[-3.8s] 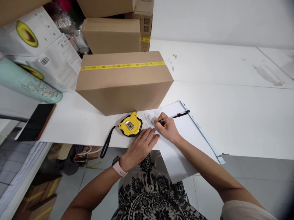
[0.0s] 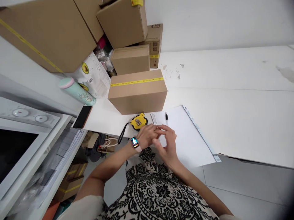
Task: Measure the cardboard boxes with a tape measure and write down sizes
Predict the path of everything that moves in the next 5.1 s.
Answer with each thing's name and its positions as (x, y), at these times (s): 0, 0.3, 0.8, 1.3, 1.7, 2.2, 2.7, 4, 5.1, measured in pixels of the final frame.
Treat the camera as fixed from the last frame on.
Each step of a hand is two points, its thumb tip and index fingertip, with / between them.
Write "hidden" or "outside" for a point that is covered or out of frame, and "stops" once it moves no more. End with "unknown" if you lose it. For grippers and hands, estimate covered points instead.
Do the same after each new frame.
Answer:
brown cardboard box with yellow tape: (138, 92) (138, 92) (138, 92) (138, 92) (138, 92) (136, 90) (143, 101) (139, 97) (139, 97)
yellow and black tape measure: (139, 122) (141, 122) (145, 134) (123, 124) (113, 115) (113, 112) (105, 107) (98, 86) (95, 88)
right hand: (153, 138)/(156, 132) (162, 128)/(163, 125) (155, 127)/(153, 123) (172, 110)/(171, 108) (166, 100)/(165, 98) (162, 102)/(162, 99) (173, 94)/(174, 94) (164, 87)/(165, 84) (164, 87)/(166, 84)

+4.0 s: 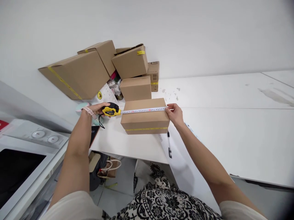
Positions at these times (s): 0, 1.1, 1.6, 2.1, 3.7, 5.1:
brown cardboard box with yellow tape: (145, 116) (145, 116) (145, 116) (145, 116) (145, 116) (139, 116)
yellow and black tape measure: (111, 110) (109, 112) (149, 165) (163, 153) (125, 147) (110, 119)
right hand: (166, 109)/(167, 106) (166, 109)/(168, 107) (156, 98)/(155, 96) (155, 100)/(155, 100) (174, 104)/(172, 104) (154, 133)/(156, 119)

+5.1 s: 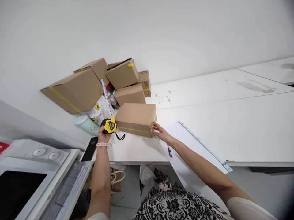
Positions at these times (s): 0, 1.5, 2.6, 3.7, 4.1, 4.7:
brown cardboard box with yellow tape: (136, 120) (134, 131) (134, 131) (134, 131) (134, 129) (135, 119)
yellow and black tape measure: (109, 126) (154, 191) (152, 199) (153, 167) (100, 155) (104, 130)
left hand: (104, 126)/(109, 119) (146, 191)/(160, 172) (145, 197)/(149, 165) (160, 184)/(149, 147) (102, 160)/(98, 145) (101, 130)/(106, 122)
right hand: (152, 133)/(152, 121) (144, 109)/(142, 109) (145, 112)/(146, 113) (165, 137)/(159, 136) (164, 143)/(160, 133) (155, 121)/(156, 112)

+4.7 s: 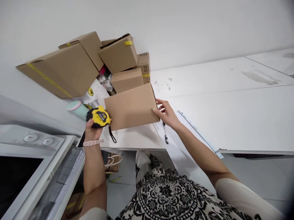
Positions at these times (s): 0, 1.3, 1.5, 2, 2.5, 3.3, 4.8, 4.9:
yellow and black tape measure: (99, 117) (132, 100) stops
clear pen with black cap: (165, 133) (173, 130) (185, 131) (175, 126) (175, 122) (174, 124) stops
white paper pad: (186, 144) (180, 142) (178, 139) (182, 136) stops
left hand: (95, 118)/(101, 110) (164, 154)/(165, 137) (160, 147)/(164, 136) (159, 144)/(164, 136) stops
right hand: (154, 109)/(155, 100) (171, 127)/(167, 126) (175, 129)/(173, 126) (159, 124)/(162, 127) (161, 126)/(165, 128) stops

